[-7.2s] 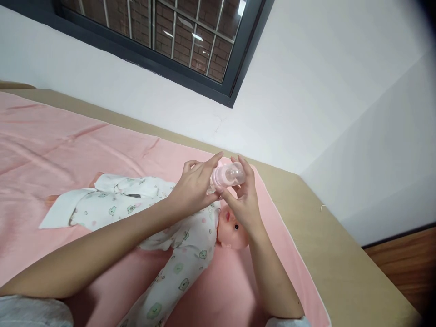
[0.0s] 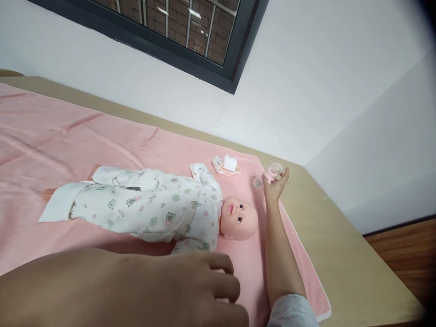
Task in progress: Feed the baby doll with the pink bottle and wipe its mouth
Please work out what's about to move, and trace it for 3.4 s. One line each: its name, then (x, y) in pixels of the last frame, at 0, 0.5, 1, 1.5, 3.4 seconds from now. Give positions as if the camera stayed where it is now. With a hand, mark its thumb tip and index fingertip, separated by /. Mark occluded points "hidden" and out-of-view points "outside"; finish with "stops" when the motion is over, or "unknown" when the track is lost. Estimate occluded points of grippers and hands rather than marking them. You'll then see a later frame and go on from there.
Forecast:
pink baby bottle: (268, 177) (253, 164) (219, 171) (211, 163) (156, 156)
clear bottle cap: (275, 170) (270, 151) (238, 162) (262, 160) hidden
right hand: (264, 175)/(287, 169) (253, 165)/(280, 144) (215, 181)/(249, 144) (248, 166)/(267, 144) (258, 183)/(267, 181)

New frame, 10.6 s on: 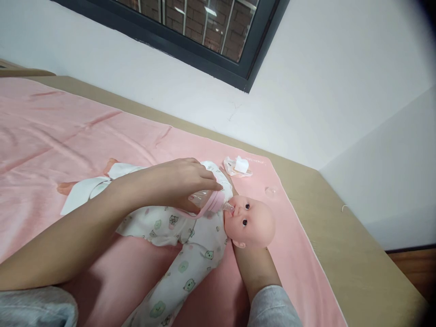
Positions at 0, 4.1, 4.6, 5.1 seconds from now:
pink baby bottle: (209, 200) (207, 197) (179, 146) (168, 150)
baby doll in white pajamas: (177, 218) (177, 218) (175, 205) (176, 208)
left hand: (197, 204)/(220, 193) (196, 200)/(218, 187) (180, 153)/(189, 140) (174, 155)/(173, 143)
right hand: (245, 251)/(242, 249) (234, 244)/(231, 238) (219, 228)/(222, 222) (212, 201)/(219, 200)

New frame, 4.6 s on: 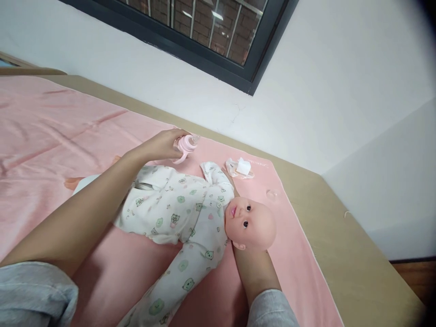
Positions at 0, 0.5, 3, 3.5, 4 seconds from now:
pink baby bottle: (183, 145) (172, 149) (170, 146) stops
baby doll in white pajamas: (177, 204) (177, 207) (188, 218) (188, 219) (192, 220)
left hand: (184, 153)/(193, 140) (178, 155)/(177, 143) (264, 202)/(254, 209) (265, 206)/(261, 207) (262, 206)/(260, 211)
right hand: (220, 229)/(223, 223) (213, 202)/(220, 201) unknown

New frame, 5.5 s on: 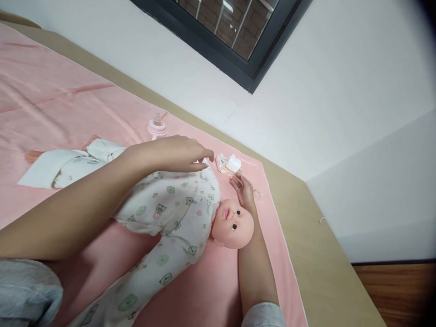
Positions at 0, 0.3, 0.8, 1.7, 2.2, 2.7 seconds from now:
white wipe: (234, 163) (234, 163) (234, 163) (237, 168) (236, 178) (224, 182)
left hand: (202, 165)/(208, 164) (202, 167)/(208, 166) (202, 168)/(206, 168) (207, 166)/(219, 149) (224, 171)/(233, 155) (220, 189)/(224, 184)

